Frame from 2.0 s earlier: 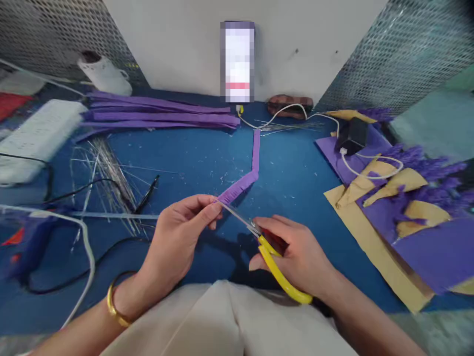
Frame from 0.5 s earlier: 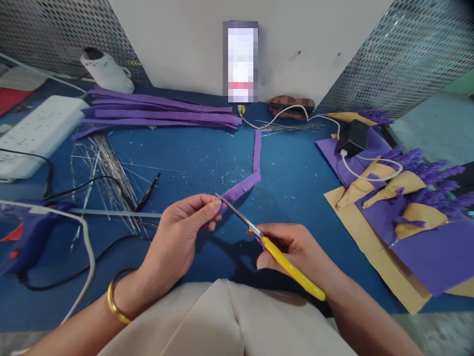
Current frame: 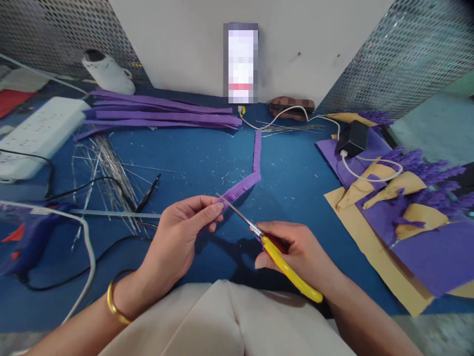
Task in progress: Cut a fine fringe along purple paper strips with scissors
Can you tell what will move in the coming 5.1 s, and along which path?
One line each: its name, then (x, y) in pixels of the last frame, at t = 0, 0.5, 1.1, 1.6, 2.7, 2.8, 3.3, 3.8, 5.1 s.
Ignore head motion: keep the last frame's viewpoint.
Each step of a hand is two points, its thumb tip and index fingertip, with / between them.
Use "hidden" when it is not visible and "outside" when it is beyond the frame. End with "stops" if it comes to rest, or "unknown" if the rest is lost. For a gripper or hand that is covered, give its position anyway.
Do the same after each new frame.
right hand: (244, 261)/(255, 254) (241, 261)/(247, 231) (241, 256)/(248, 231) (244, 250)/(249, 232) (247, 263)/(252, 252) (245, 261)/(253, 251) (243, 259)/(247, 228) (242, 258)/(247, 230) (242, 254)/(250, 241)

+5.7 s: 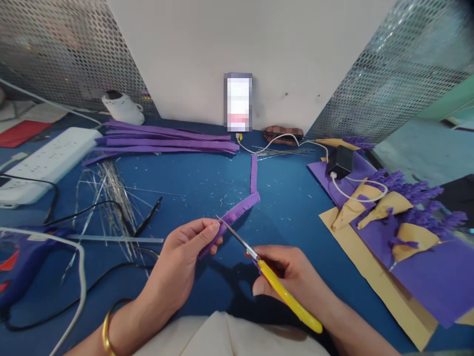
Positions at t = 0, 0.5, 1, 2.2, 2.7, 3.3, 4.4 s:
right hand: (241, 295)/(252, 284) (237, 285)/(252, 277) (237, 288)/(254, 280) (239, 283)/(249, 269) (239, 287)/(246, 262) (240, 285)/(246, 259) (241, 280)/(250, 265)

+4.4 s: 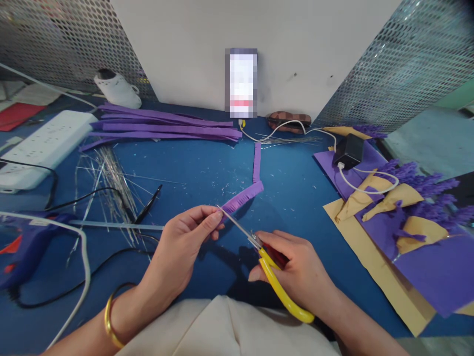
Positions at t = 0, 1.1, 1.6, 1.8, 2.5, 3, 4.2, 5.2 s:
left hand: (227, 213)/(226, 218) (226, 217)/(223, 227) (228, 216)/(226, 219) (227, 216)/(225, 220) (227, 214)/(225, 220) (226, 215)/(225, 220) (225, 215)/(224, 226) (228, 215)/(225, 221)
right hand: (242, 268)/(251, 253) (241, 281)/(254, 270) (239, 272)/(251, 261) (241, 274)/(248, 250) (242, 278)/(245, 242) (242, 271)/(247, 248) (240, 274)/(249, 257) (241, 277)/(249, 255)

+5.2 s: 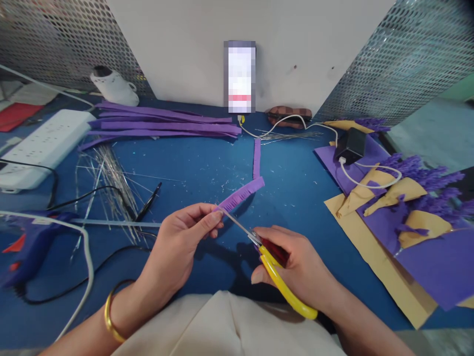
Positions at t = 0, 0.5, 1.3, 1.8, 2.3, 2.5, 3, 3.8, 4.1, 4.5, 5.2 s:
right hand: (242, 272)/(250, 251) (241, 271)/(245, 240) (244, 263)/(247, 239) (246, 260)/(248, 240) (242, 266)/(252, 254) (241, 274)/(256, 268) (241, 271)/(254, 261) (242, 269)/(249, 248) (240, 272)/(246, 241) (241, 267)/(247, 243) (245, 263)/(249, 247)

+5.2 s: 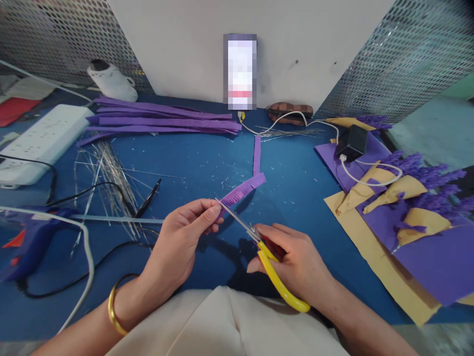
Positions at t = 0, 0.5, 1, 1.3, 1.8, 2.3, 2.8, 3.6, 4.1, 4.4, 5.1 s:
right hand: (244, 259)/(249, 243) (240, 267)/(254, 264) (242, 263)/(252, 258) (241, 258)/(250, 247) (240, 265)/(246, 236) (242, 262)/(246, 239) (243, 259)/(249, 245) (246, 270)/(253, 264) (240, 270)/(247, 243) (239, 268)/(246, 236) (241, 258)/(246, 238)

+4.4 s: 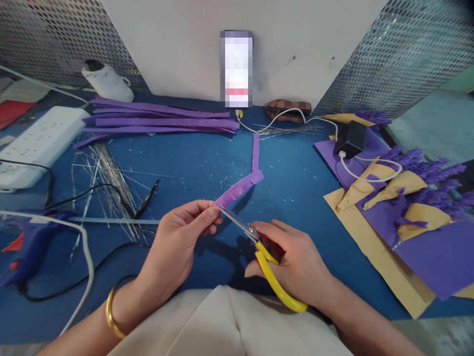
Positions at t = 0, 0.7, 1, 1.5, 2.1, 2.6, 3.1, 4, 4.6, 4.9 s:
right hand: (239, 267)/(245, 235) (240, 258)/(245, 237) (242, 257)/(246, 239) (241, 262)/(250, 252) (241, 265)/(254, 258) (240, 266)/(245, 235) (242, 257)/(246, 236) (242, 258)/(249, 242) stops

